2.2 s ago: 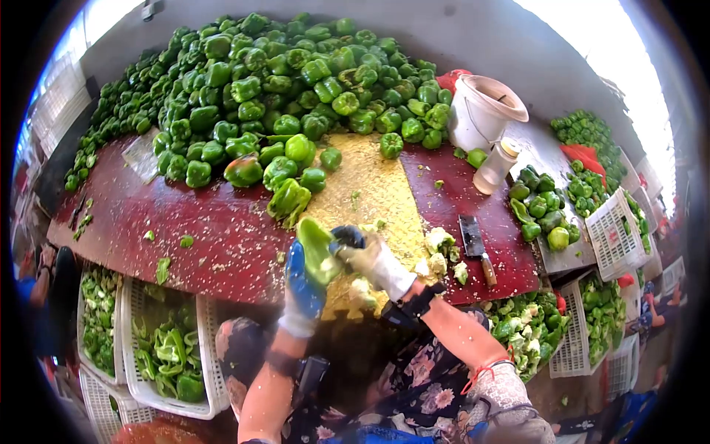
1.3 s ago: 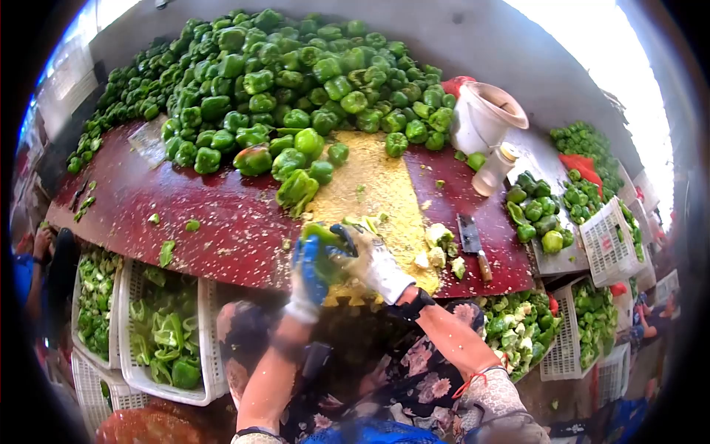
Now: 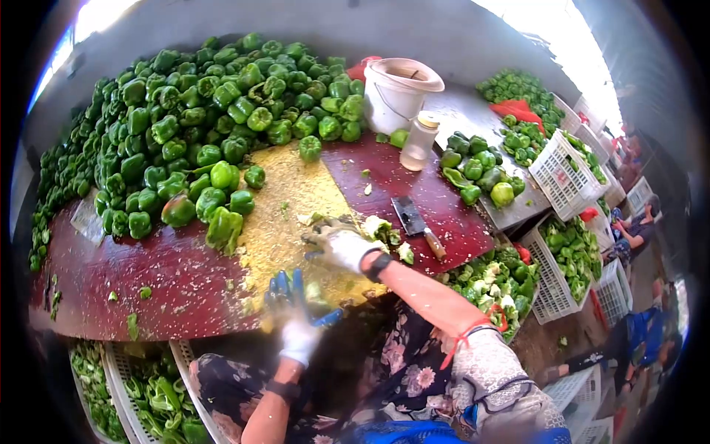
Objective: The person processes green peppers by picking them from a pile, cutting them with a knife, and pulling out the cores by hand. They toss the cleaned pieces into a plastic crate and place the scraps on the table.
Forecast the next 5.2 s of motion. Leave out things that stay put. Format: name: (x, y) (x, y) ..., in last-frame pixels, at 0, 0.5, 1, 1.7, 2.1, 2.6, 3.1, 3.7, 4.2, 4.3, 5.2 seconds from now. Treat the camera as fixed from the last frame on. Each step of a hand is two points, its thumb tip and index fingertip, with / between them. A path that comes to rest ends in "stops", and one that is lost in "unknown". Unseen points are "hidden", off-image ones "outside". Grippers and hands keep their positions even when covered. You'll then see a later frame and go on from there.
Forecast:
cleaver with wooden handle: (415, 223) (412, 218) (428, 202) stops
bunch of pepper cores and scraps: (377, 235) (377, 235) (367, 247) (483, 276) hidden hidden hidden hidden hidden hidden hidden
split light green pepper: (224, 229) (224, 229) (224, 229) (224, 229) (224, 229) (220, 231) (325, 235) hidden hidden hidden hidden
large green bell pepper: (211, 202) (211, 202) (211, 202) (211, 202) (211, 202) (211, 202) (211, 202) (211, 202) (207, 210) (217, 218) (298, 248)
left hand: (335, 310)/(290, 268) (352, 300)/(321, 252) (364, 285)/(335, 237) (465, 290)/(477, 273) (375, 273)/(374, 253) (211, 266)/(214, 258) (207, 265)/(208, 257) (211, 276)/(213, 266) (201, 271)/(204, 262) (201, 271)/(205, 262) (259, 252)/(252, 243)
right hand: (312, 250)/(307, 226) (419, 224)/(422, 209) (355, 224)/(351, 209) (487, 279)/(485, 262) (460, 255)/(461, 236) (226, 230)/(213, 207) (328, 236)/(316, 215) (370, 230)/(369, 202) (203, 223)/(196, 198) (215, 229)/(204, 208) (442, 198)/(439, 188)

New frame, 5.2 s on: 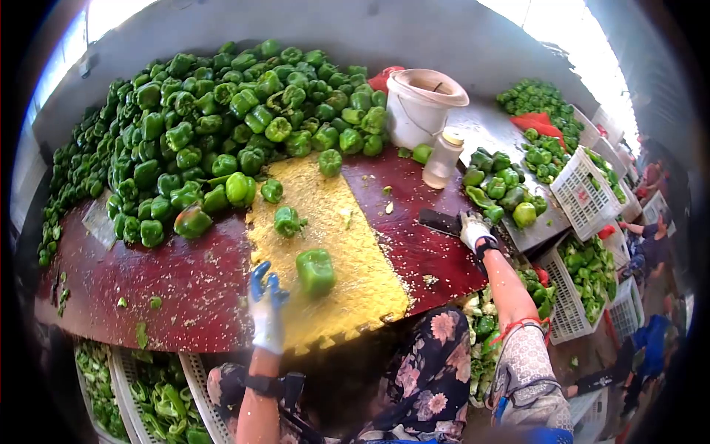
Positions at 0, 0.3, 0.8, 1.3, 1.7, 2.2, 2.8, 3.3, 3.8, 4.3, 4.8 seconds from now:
cleaver with wooden handle: (446, 224) (440, 231) (350, 256) (339, 270) (343, 262) (342, 259) (349, 253) (324, 286) (387, 242) (401, 250) (401, 250)
large green bell pepper: (315, 271) (317, 272) (324, 273) (314, 280) (328, 252) stops
bright light green bell pepper: (241, 189) (241, 189) (241, 189) (241, 189) (240, 188) (246, 199) (299, 268) (300, 273) (280, 291) (286, 301) (273, 294)
left hand: (275, 274)/(267, 262) (307, 268)/(294, 253) (263, 276)/(257, 273) (308, 273)/(294, 263) (259, 204)/(235, 182) (259, 207)/(245, 176) (309, 272)/(278, 248) (266, 273)/(262, 269) (270, 282)/(266, 275) (285, 290)/(277, 278) (271, 294)/(260, 283)
right hand: (464, 219)/(462, 208) (455, 241)/(455, 235) (369, 288)/(379, 256) (352, 288)/(356, 268) (356, 283)/(360, 270) (356, 278)/(362, 271) (357, 280)/(367, 258) (325, 285)/(324, 274) (383, 262)/(385, 254) (304, 286)/(293, 268) (303, 283)/(301, 267)

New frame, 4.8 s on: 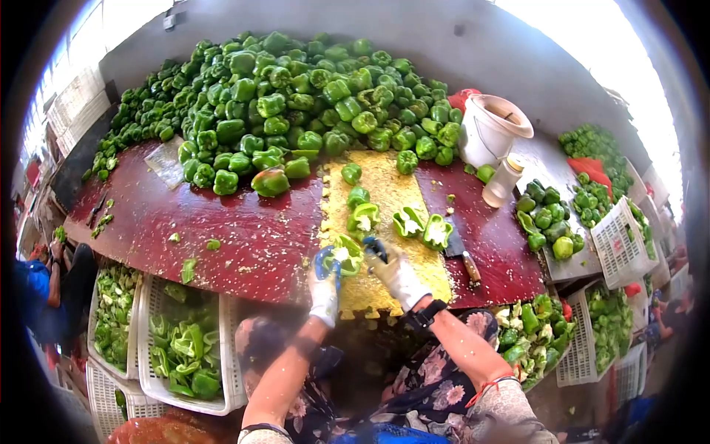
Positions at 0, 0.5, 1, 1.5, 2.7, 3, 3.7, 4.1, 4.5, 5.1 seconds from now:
bright light green bell pepper: (345, 255) (358, 256) (345, 278) (343, 268) hidden hidden hidden hidden hidden hidden
light green pepper half: (364, 218) (364, 218) (364, 218) (364, 218) (361, 221) (336, 244) (341, 248) (338, 256) (340, 259) (367, 244)
left hand: (340, 257)/(331, 246) (350, 255)/(347, 238) (344, 255)/(353, 248) (324, 245)/(347, 241) (321, 250)/(325, 248) (334, 246)/(328, 239) (325, 238)/(341, 234) (336, 244)/(339, 233) (320, 245)/(333, 236) (362, 253)/(351, 237)
right hand: (371, 254)/(371, 241) (363, 272)/(365, 248) (355, 283)/(344, 259) (352, 284)/(351, 256) (369, 210)/(368, 191) (353, 240)/(346, 225) (341, 275)/(341, 240) (343, 277)/(339, 239) (372, 244)/(383, 214) (377, 255)/(380, 244)

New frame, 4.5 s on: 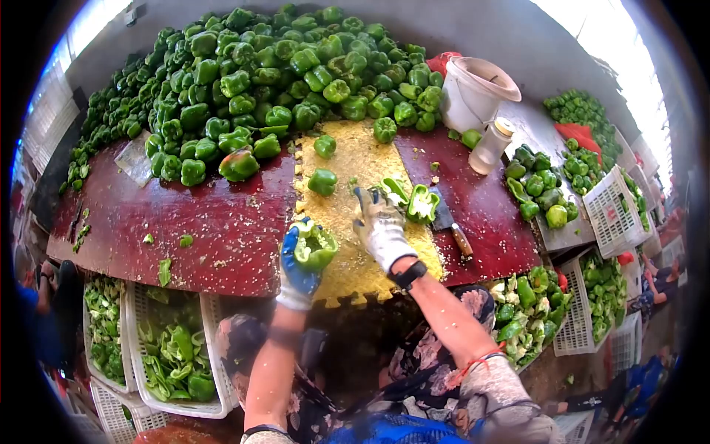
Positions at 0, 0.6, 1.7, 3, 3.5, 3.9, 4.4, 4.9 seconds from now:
cleaver with wooden handle: (446, 219) (446, 219) (391, 216) (392, 228) stops
large green bell pepper: (396, 193) (396, 193) (396, 193) (396, 193) (396, 193) (396, 193) (396, 193) (345, 201)
light green pepper half: (315, 246) (343, 225) (366, 230) (351, 232) (355, 232) (165, 320) hidden hidden
left hand: (292, 231)/(307, 219) (341, 235)/(327, 217) (368, 240)/(334, 225) (336, 238)/(333, 238) (280, 237)/(287, 235) (289, 249)/(296, 244) (307, 238)/(313, 236) (300, 226)/(305, 214)
right hand: (351, 223)/(361, 190) (357, 236)/(361, 222) (420, 261)/(434, 230) (383, 252)/(377, 225) (349, 224)/(352, 214) (286, 229)/(289, 203) (402, 177)/(407, 179) (359, 202)/(356, 196)

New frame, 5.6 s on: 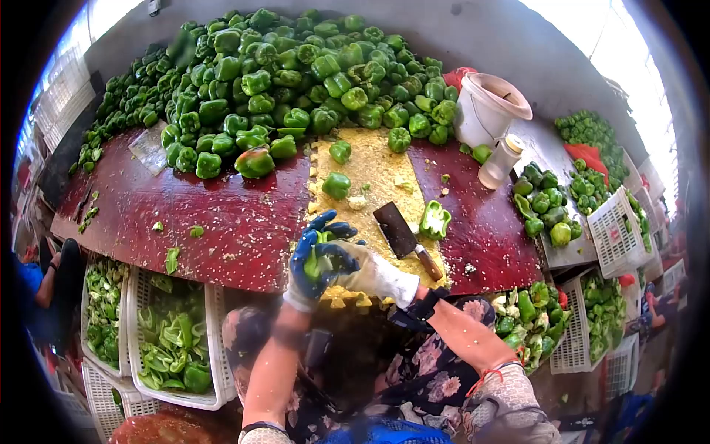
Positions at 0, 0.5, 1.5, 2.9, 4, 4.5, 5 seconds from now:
green pepper half with core: (435, 220) (435, 220) (435, 220) (435, 220) (367, 231) (337, 242) (334, 239)
left hand: (307, 229)/(331, 212) (319, 239)/(329, 231) (304, 235)/(289, 226) (288, 237)/(294, 238) (346, 232)/(341, 218) (328, 230)/(342, 225) (327, 238)/(343, 230)
right hand: (325, 276)/(321, 249) (332, 273)/(326, 243) (329, 260)/(334, 241) (377, 202)/(390, 183) (383, 229)/(381, 212) (341, 236)/(344, 213) (334, 254)/(348, 213)

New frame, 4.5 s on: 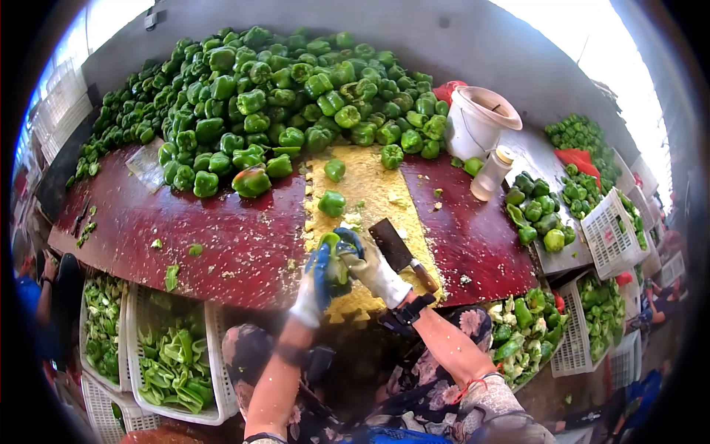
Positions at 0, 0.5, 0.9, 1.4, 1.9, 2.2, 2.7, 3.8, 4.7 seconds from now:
green pepper half with core: (334, 259) (331, 256) (330, 259) (344, 254) (368, 231) (319, 251) hidden hidden hidden
small dark green pepper: (332, 203) (332, 203) (332, 203) (332, 203) (332, 203) (332, 203) (326, 204) (338, 261) (332, 256)
left hand: (325, 247)/(339, 242) (324, 255)/(340, 247) (330, 260)/(340, 249) (343, 273)/(352, 267) (331, 259)/(318, 245) (305, 256)/(312, 248) (241, 255)/(238, 231) (346, 282)/(328, 242) (331, 260)/(325, 235)
right hand: (338, 253)/(340, 231) (332, 271)/(344, 231) (337, 279)/(342, 240) (356, 245)/(353, 230) (372, 231)/(372, 224) (343, 221)/(338, 211) (323, 212)/(322, 185) (336, 270)/(336, 245) (375, 221)/(373, 212)

